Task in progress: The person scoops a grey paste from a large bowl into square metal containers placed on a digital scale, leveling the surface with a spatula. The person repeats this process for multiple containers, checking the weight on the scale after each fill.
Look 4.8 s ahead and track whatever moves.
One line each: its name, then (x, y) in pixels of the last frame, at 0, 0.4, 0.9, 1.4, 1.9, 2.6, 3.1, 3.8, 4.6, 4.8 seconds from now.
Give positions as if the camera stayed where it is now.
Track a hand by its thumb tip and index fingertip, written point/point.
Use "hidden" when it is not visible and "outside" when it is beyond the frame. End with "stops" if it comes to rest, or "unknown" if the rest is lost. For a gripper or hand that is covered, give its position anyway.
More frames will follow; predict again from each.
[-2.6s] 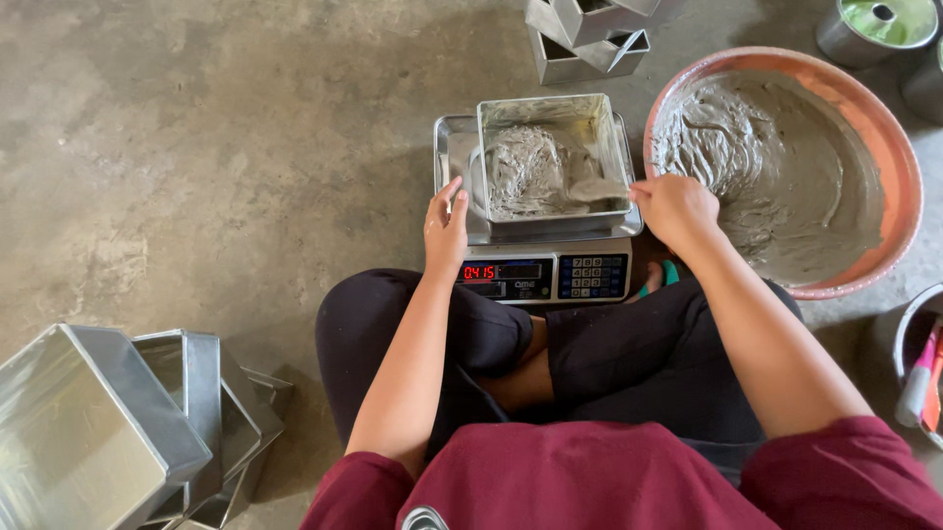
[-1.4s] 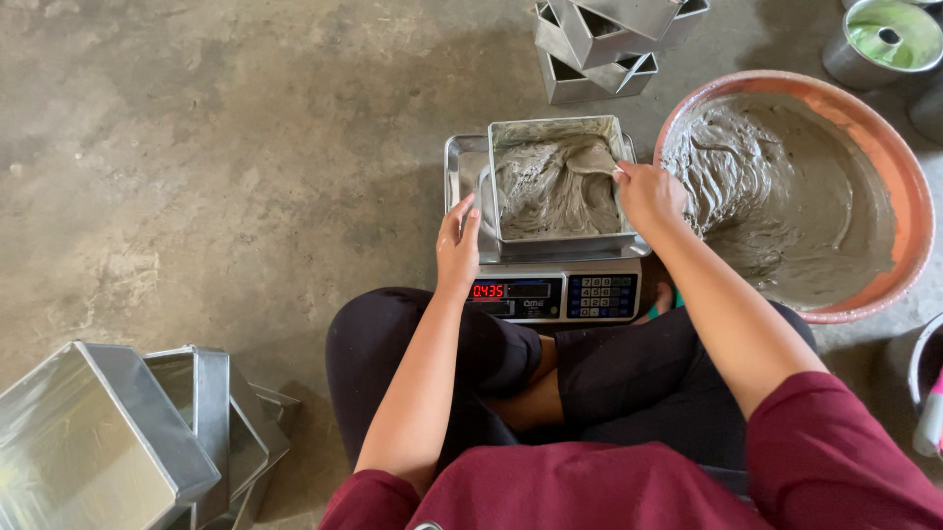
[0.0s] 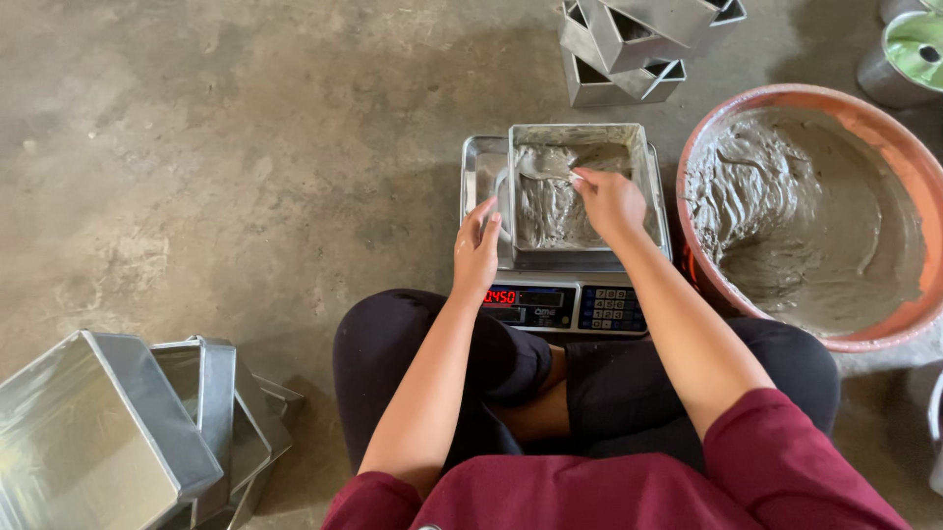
white plastic spatula spoon: (557, 171) (553, 159) (559, 218) (560, 193) (589, 223) (585, 224) (576, 198) (593, 215) (629, 207) (619, 156)
right hand: (573, 173)/(573, 161) (573, 175)/(572, 169) (584, 227)/(579, 215) (588, 197)/(574, 185) (621, 228)/(609, 216) (613, 227)/(603, 218) (607, 204)/(600, 193) (622, 214)/(616, 208) (665, 207)/(658, 200) (641, 160)/(642, 150)

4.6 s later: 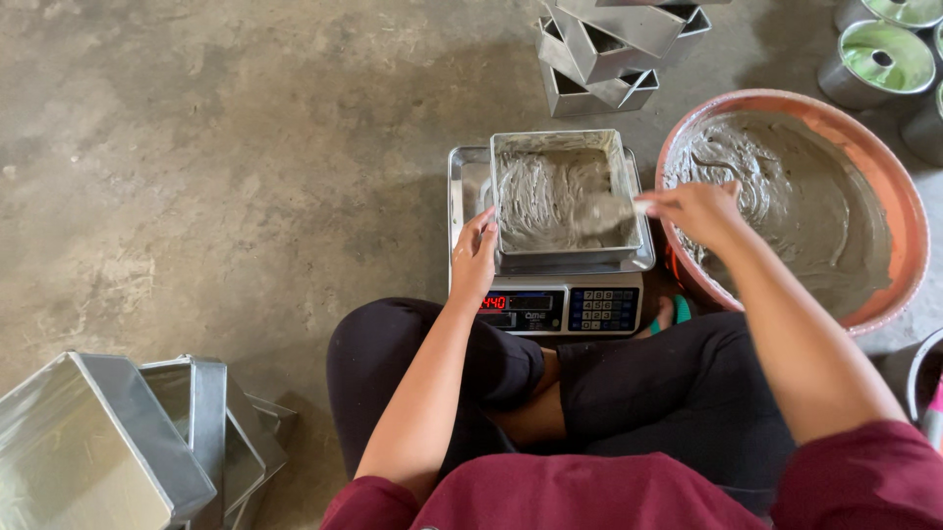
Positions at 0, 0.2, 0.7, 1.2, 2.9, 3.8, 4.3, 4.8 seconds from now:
white plastic spatula spoon: (613, 212) (600, 163) (614, 185) (616, 223) (828, 120) (763, 135) (558, 204) (456, 215)
square metal pan: (563, 194) (563, 194) (563, 194) (563, 194) (626, 53) hidden hidden hidden
left hand: (492, 225)/(492, 210) (487, 225)/(488, 210) (493, 225)/(493, 209) (500, 227)/(496, 210) (558, 16)/(555, 31) (664, 38)/(645, 37) (533, 278)/(528, 265) (267, 471)/(253, 469)
right hand: (647, 210)/(639, 203) (621, 166)/(622, 156) (646, 194)/(642, 186) (641, 239)/(642, 230) (820, 182)/(820, 162) (764, 195)/(765, 179) (577, 256)/(570, 255) (500, 271)/(498, 261)

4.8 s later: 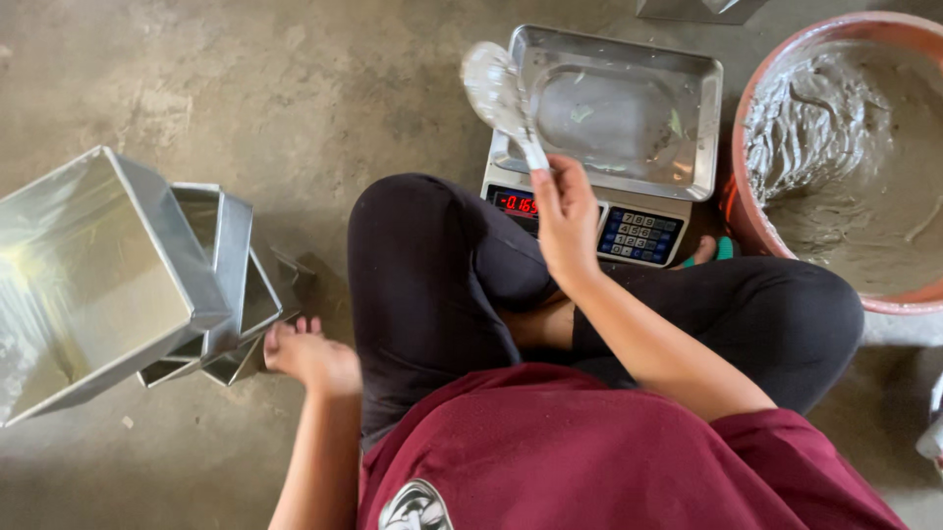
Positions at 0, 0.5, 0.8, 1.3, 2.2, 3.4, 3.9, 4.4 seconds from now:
white plastic spatula spoon: (505, 103) (501, 106) (528, 101) (557, 97) (543, 13) (821, 95) (840, 124) (878, 206)
square metal pan: (91, 283) (99, 264) (144, 150) (311, 32) (413, 18) (623, 100) stops
stack of square metal pans: (221, 283) (227, 265) (273, 180) (384, 113) (351, 70) stops
left hand: (280, 324)/(269, 320) (241, 342)/(231, 342) (277, 257)/(264, 257) (359, 183)/(354, 176) (305, 71)/(313, 60) (622, 266)/(631, 262) (606, 276)/(614, 272) (511, 120)/(519, 106)
right hand: (539, 173)/(539, 164) (533, 174)/(530, 166) (552, 170)/(550, 162) (573, 166)/(571, 159) (543, 70)/(520, 67) (803, 147)/(780, 151) (815, 162)/(788, 169) (902, 239)/(898, 232)

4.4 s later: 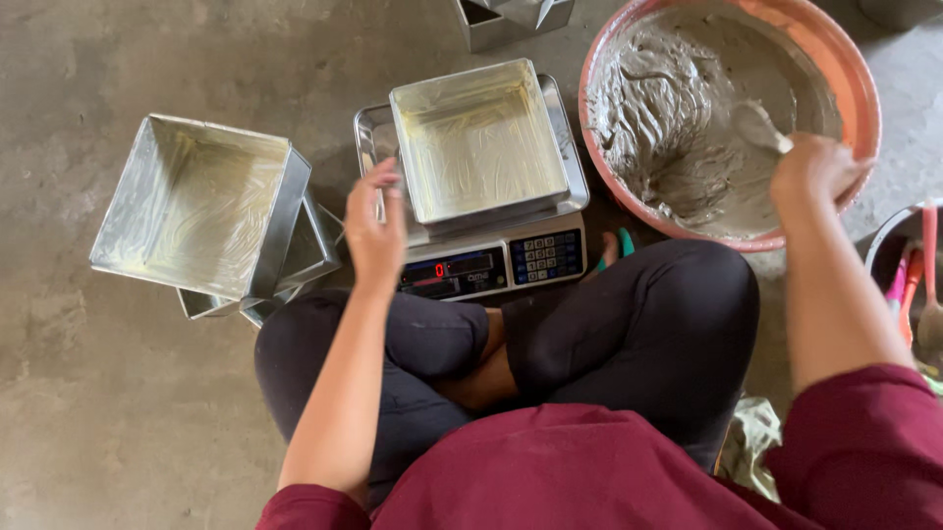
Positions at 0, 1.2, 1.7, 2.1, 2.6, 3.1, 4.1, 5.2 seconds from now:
white plastic spatula spoon: (760, 130) (703, 57) (504, 130) (683, 203) (682, 181) (650, 181) (591, 54) (670, 100)
left hand: (392, 195)/(393, 180) (379, 184)/(384, 180) (382, 178)/(388, 171) (381, 183)/(383, 176) (377, 192)/(380, 188) (378, 190)/(382, 186) (382, 180)/(388, 177) (381, 188)/(386, 184)
right hand: (793, 151)/(788, 145) (705, 110)/(701, 90) (560, 169)/(551, 155) (724, 199)/(722, 196) (711, 173)/(698, 173) (667, 190)/(662, 194) (630, 119)/(621, 111) (684, 141)/(670, 135)

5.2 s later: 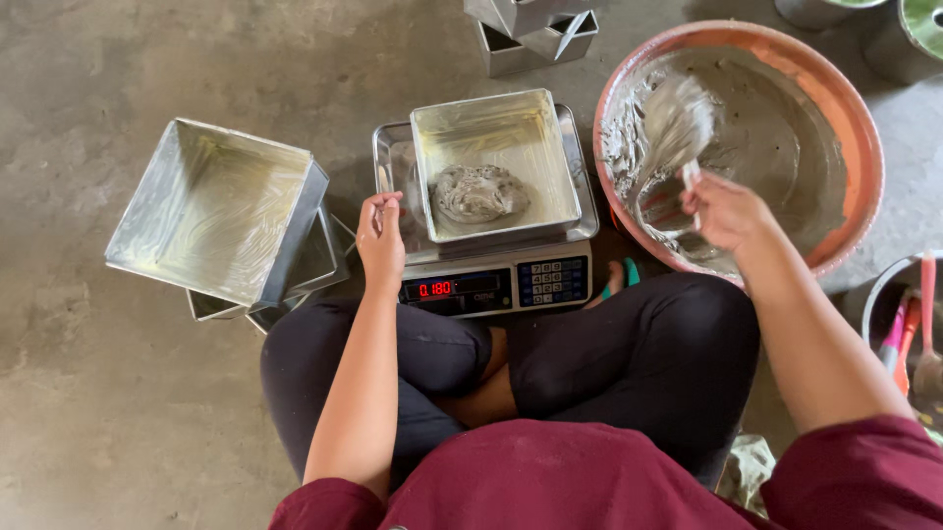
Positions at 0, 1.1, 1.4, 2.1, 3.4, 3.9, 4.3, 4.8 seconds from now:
white plastic spatula spoon: (679, 135) (689, 243) (734, 229) (703, 80) (723, 246) (663, 163) (563, 109) (662, 40)
right hand: (691, 175)/(677, 169) (726, 234)/(732, 236) (781, 233)/(777, 230) (705, 143)/(703, 119) (757, 241)/(757, 240) (680, 187)/(671, 188) (592, 162)/(584, 150) (664, 102)/(654, 94)

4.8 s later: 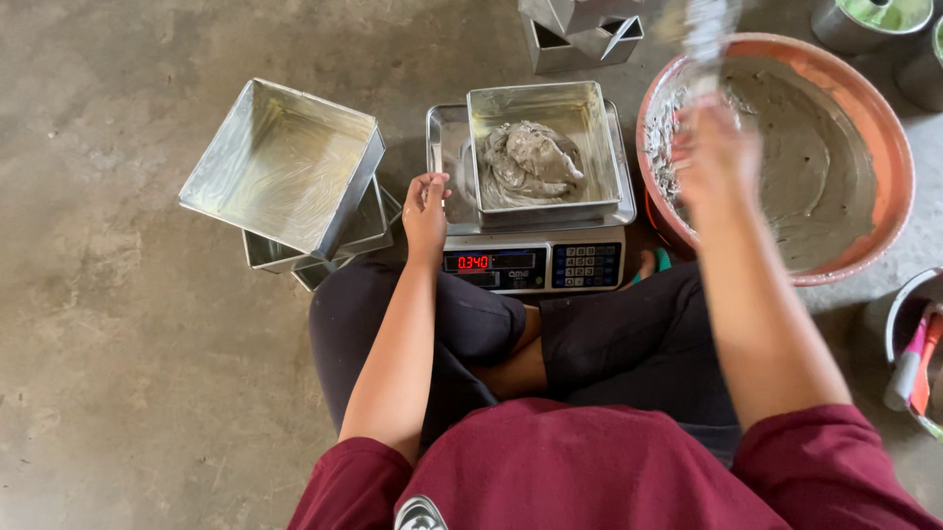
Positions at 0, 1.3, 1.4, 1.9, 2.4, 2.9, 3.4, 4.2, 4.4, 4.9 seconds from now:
white plastic spatula spoon: (706, 47) (577, 163) (579, 176) (673, 90) (782, 160) (705, 129) (533, 188) (527, 181) (550, 182) (567, 147)
right hand: (703, 105)/(693, 98) (618, 167)/(615, 166) (611, 176)/(611, 180) (694, 154)/(684, 145) (802, 192)/(797, 196) (747, 149)/(740, 135) (571, 189)/(572, 195) (558, 184)/(553, 172) (583, 187)/(579, 177) (592, 141)/(593, 134)

